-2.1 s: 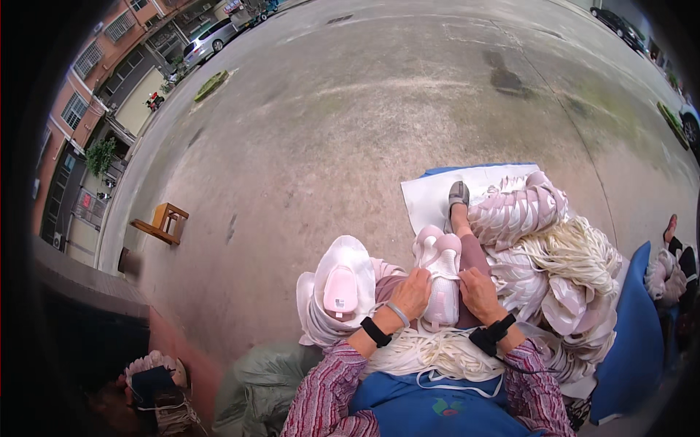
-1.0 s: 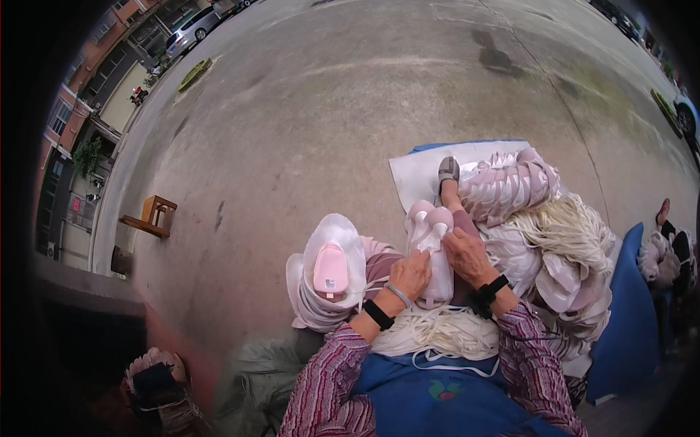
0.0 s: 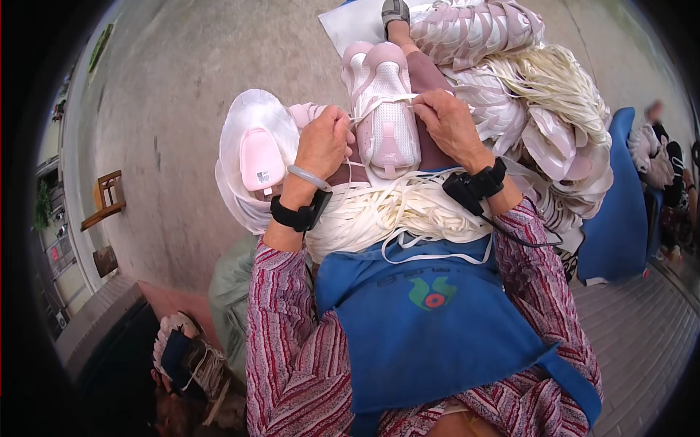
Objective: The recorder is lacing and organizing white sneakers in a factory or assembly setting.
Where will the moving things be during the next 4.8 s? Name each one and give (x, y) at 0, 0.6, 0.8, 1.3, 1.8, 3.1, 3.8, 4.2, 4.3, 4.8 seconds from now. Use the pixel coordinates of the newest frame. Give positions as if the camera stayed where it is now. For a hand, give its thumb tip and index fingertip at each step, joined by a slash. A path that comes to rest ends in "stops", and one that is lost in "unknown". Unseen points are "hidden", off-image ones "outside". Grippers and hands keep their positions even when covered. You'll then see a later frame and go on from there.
white shoelace: (385, 101) (378, 101) (382, 100) (387, 99) (389, 100) (391, 99) (398, 100) (398, 100) (393, 99) (403, 95)
left hand: (349, 121)/(345, 126) (348, 110)/(342, 111) (357, 112)/(353, 113) (358, 101)/(354, 103) (363, 99)/(360, 99) (372, 100)/(366, 99) (371, 118)/(369, 95) (370, 117)/(367, 100) (371, 116)/(367, 98) (394, 109)/(370, 88)
right hand: (418, 107)/(417, 106) (412, 105)/(414, 108) (412, 104)/(413, 106) (414, 104)/(415, 105) (414, 106)/(415, 107) (413, 107)/(415, 106) (410, 130)/(418, 111) (414, 120)/(413, 110) (415, 117)/(410, 105) (417, 114)/(409, 101)

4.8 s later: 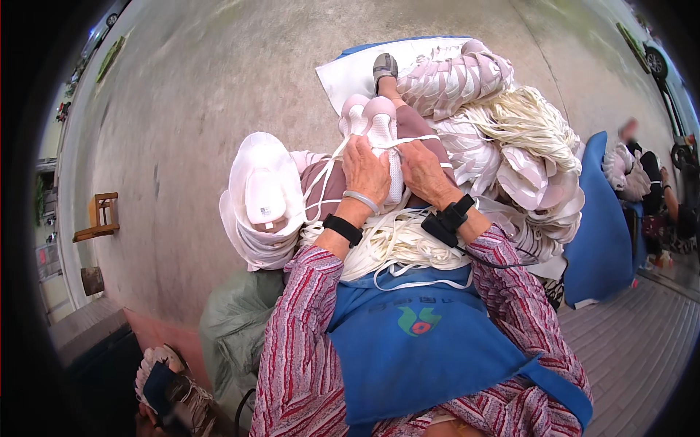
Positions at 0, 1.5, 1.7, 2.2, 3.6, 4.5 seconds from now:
white shoelace: (394, 143) (385, 144) (380, 143) (379, 139) (377, 144) (380, 139)
left hand: (386, 155)/(365, 137) (365, 153)/(365, 142) (368, 153)/(369, 143) (368, 152)/(370, 143) (365, 146)/(363, 143) (368, 136)/(365, 139)
right hand: (405, 159)/(399, 148) (375, 157)/(382, 150) (371, 157)/(377, 149) stops

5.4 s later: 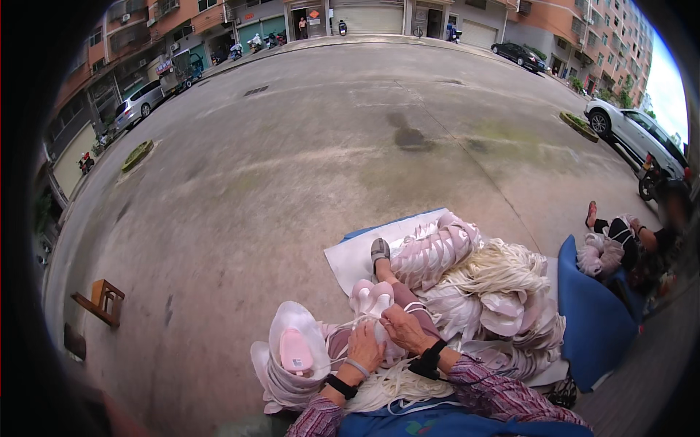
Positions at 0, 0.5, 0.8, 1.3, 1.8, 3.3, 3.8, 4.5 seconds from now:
white shoelace: (374, 317) (379, 324) (398, 320) (389, 346) (377, 343) (385, 333) (386, 334) (380, 324)
left hand: (384, 343)/(373, 322) (399, 359)/(380, 332) (383, 327)/(387, 339) (404, 350)/(412, 362) (377, 372)/(382, 389) (369, 317)/(366, 329) (370, 321)/(371, 336) (382, 336)/(388, 346)
right hand: (381, 324)/(384, 321) (387, 317)/(388, 318) (574, 295)/(572, 311) (498, 320)/(488, 334) (388, 340)/(392, 343) (399, 344)/(392, 350) (396, 353)/(391, 359) (395, 317)/(394, 313)

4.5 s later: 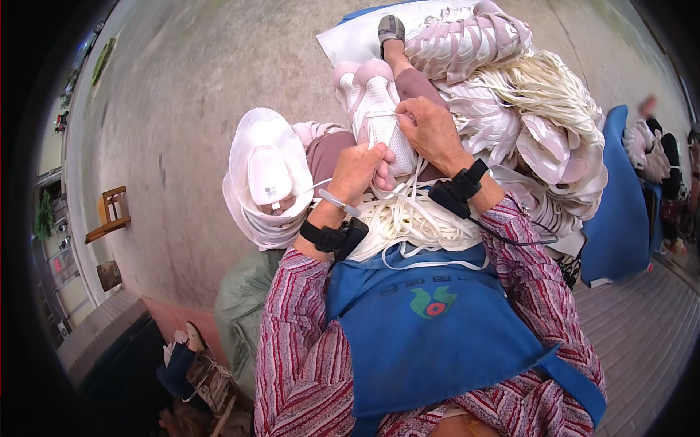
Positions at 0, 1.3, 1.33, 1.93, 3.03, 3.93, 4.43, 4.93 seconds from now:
white shoelace: (381, 126) (377, 128) (378, 128) (382, 125) (383, 143) (385, 134) (385, 137) (381, 124)
left hand: (383, 144)/(391, 159) (361, 137)/(372, 154) (363, 136)/(374, 154) (388, 154)/(388, 168) (394, 186)/(393, 203) (383, 153)/(401, 160) (347, 147)/(357, 156) (180, 228)/(183, 226)
right hand: (404, 117)/(402, 110) (408, 151)/(417, 135) (409, 150)/(418, 137) (414, 147)/(424, 143) (407, 159)/(405, 155) (403, 159)/(394, 166) (420, 156)/(417, 164) (466, 127)/(463, 139)

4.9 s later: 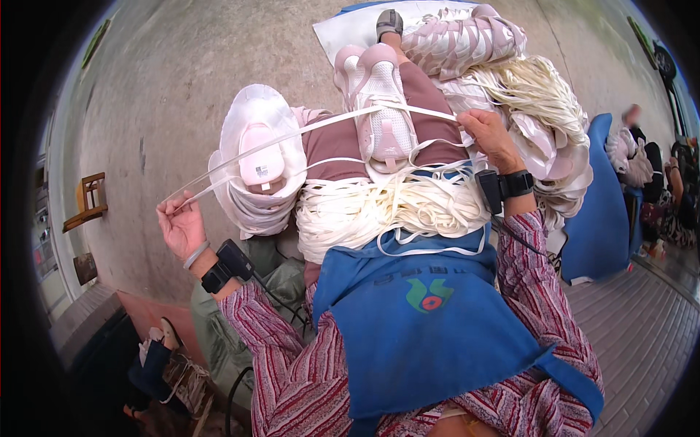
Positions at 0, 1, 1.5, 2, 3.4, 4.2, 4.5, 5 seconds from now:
left hand: (159, 209)/(163, 207) (341, 127)/(347, 128) (344, 105)/(338, 107) (353, 123)/(350, 124) (362, 108)/(354, 109) (369, 126)/(361, 109) (368, 124)/(359, 102) (375, 125)/(362, 104)
right hand: (461, 118)/(457, 130) (423, 137)/(425, 121) (431, 127)/(432, 124) (425, 120)/(426, 120) (407, 105)/(409, 110) (408, 123)/(407, 115) (409, 117)/(402, 105) (382, 132)/(385, 130)

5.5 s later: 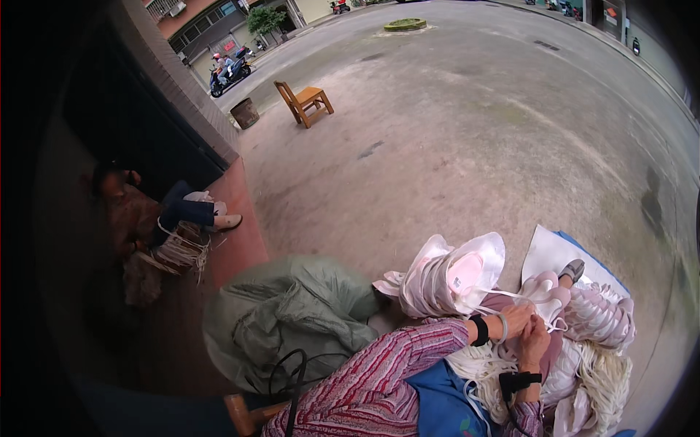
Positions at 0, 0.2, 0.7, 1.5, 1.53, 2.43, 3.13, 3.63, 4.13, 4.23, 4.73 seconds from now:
white shoelace: (540, 315) (540, 314) (541, 319) (545, 354) (544, 355) (539, 347) (534, 323) stops
left hand: (525, 326)/(528, 312) (525, 323)/(528, 314) (526, 321)/(520, 318) outside outside (530, 313)/(527, 310) (521, 323)/(525, 309) (513, 332)/(533, 318) (519, 330)/(532, 322) (519, 325)/(529, 320) (518, 350)/(509, 350)
right hand: (531, 321)/(533, 317) (527, 318)/(529, 317) (529, 343)/(527, 346) (539, 367)/(526, 365) (540, 370)/(531, 366) (526, 394)/(512, 398) (515, 363)/(516, 367) (538, 331)/(542, 333) (542, 329)/(535, 338) (543, 325)/(538, 335) (533, 344)/(540, 339)

